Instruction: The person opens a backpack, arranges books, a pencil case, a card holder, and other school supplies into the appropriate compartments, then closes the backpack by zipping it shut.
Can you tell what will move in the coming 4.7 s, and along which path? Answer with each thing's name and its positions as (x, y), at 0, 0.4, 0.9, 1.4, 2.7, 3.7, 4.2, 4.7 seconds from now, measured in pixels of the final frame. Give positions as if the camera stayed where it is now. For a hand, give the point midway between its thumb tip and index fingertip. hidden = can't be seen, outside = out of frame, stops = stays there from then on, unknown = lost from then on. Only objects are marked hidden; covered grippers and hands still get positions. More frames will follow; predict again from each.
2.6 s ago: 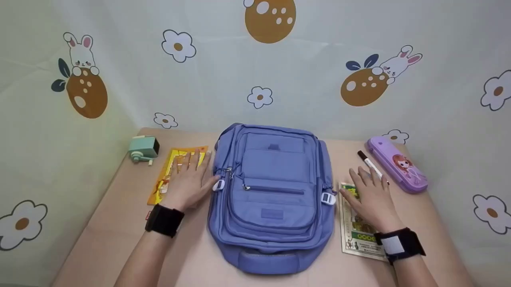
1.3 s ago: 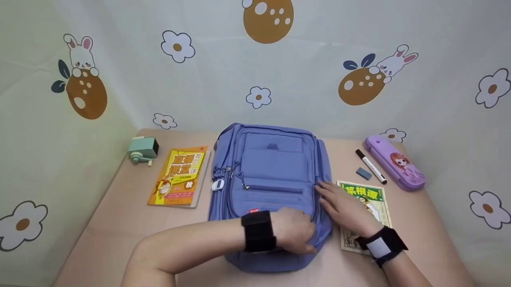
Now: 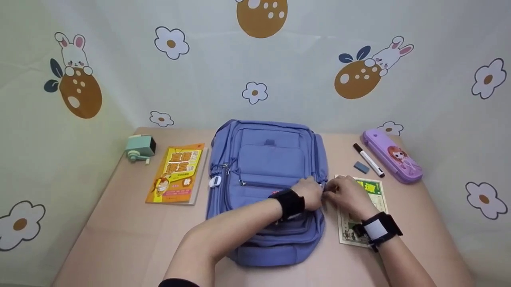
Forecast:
left hand: (313, 202) (309, 201) (310, 200) (310, 199) (310, 233) (300, 228) (300, 229) (281, 236)
right hand: (323, 194) (323, 193) (326, 192) (325, 189) (329, 205) (335, 219) (333, 226) (333, 227)

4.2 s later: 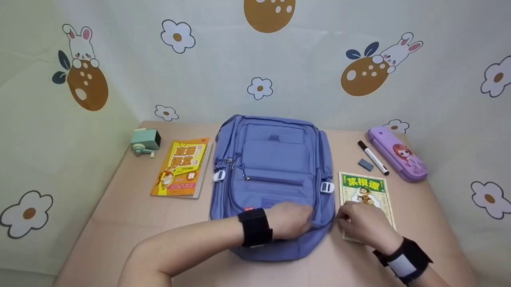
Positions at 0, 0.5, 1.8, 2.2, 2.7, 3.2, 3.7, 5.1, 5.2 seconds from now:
left hand: (304, 225) (284, 231) (283, 226) (269, 234) (264, 228) (264, 227) (261, 230) (236, 219) (236, 219)
right hand: (336, 222) (336, 223) (319, 242) (320, 241) (318, 243) (295, 248) (288, 249) (254, 246) (254, 246)

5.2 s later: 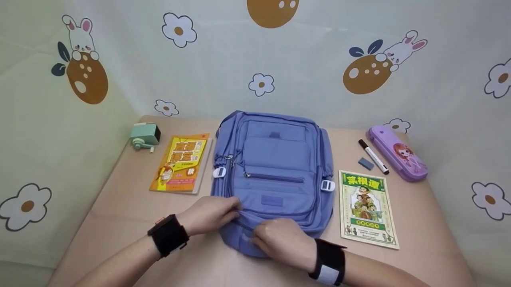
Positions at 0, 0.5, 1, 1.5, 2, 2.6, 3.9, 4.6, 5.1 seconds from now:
left hand: (236, 215) (235, 216) (235, 218) (247, 239) (246, 238) (233, 235) (222, 232) (202, 210) (203, 214)
right hand: (253, 243) (281, 227) (285, 231) (285, 230) (285, 231) (282, 230) (254, 229) (258, 231) (242, 230)

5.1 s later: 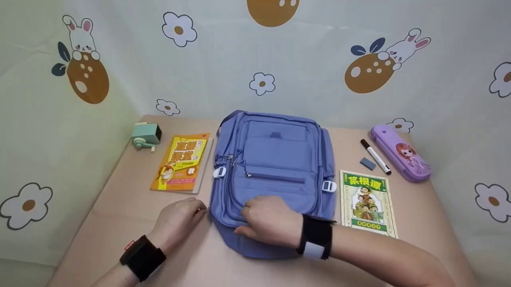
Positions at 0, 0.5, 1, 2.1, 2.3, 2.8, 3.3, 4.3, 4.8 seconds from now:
left hand: (202, 214) (201, 212) (203, 190) (216, 187) (225, 189) (228, 183) (231, 170) (230, 144) (231, 140)
right hand: (241, 230) (233, 224) (235, 222) (236, 215) (237, 212) (261, 189) (333, 174) (318, 163) (319, 161)

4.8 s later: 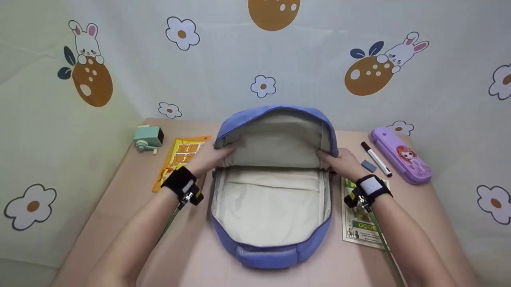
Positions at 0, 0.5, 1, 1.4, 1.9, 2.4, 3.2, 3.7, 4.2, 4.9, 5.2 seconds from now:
left hand: (233, 141) (234, 150) stops
right hand: (320, 163) (316, 158) (318, 158) (319, 158) (325, 165) (369, 197) (360, 192) (367, 206) (367, 205) (378, 203) (385, 199)

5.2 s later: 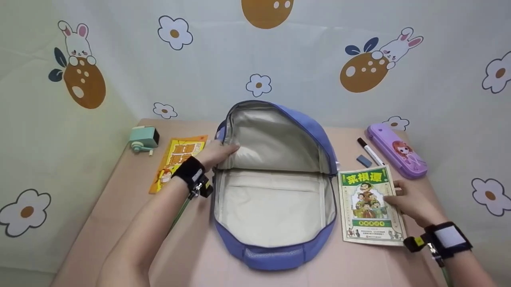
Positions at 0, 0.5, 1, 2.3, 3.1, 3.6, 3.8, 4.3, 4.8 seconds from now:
green and cream illustrated book: (370, 203) (385, 194) (379, 186) (279, 200) (281, 188) (282, 194) (280, 195) (276, 177) (274, 175)
right hand: (382, 195) (400, 184) (392, 175) (286, 193) (291, 179) (297, 201) (299, 208) (295, 188) (294, 183)

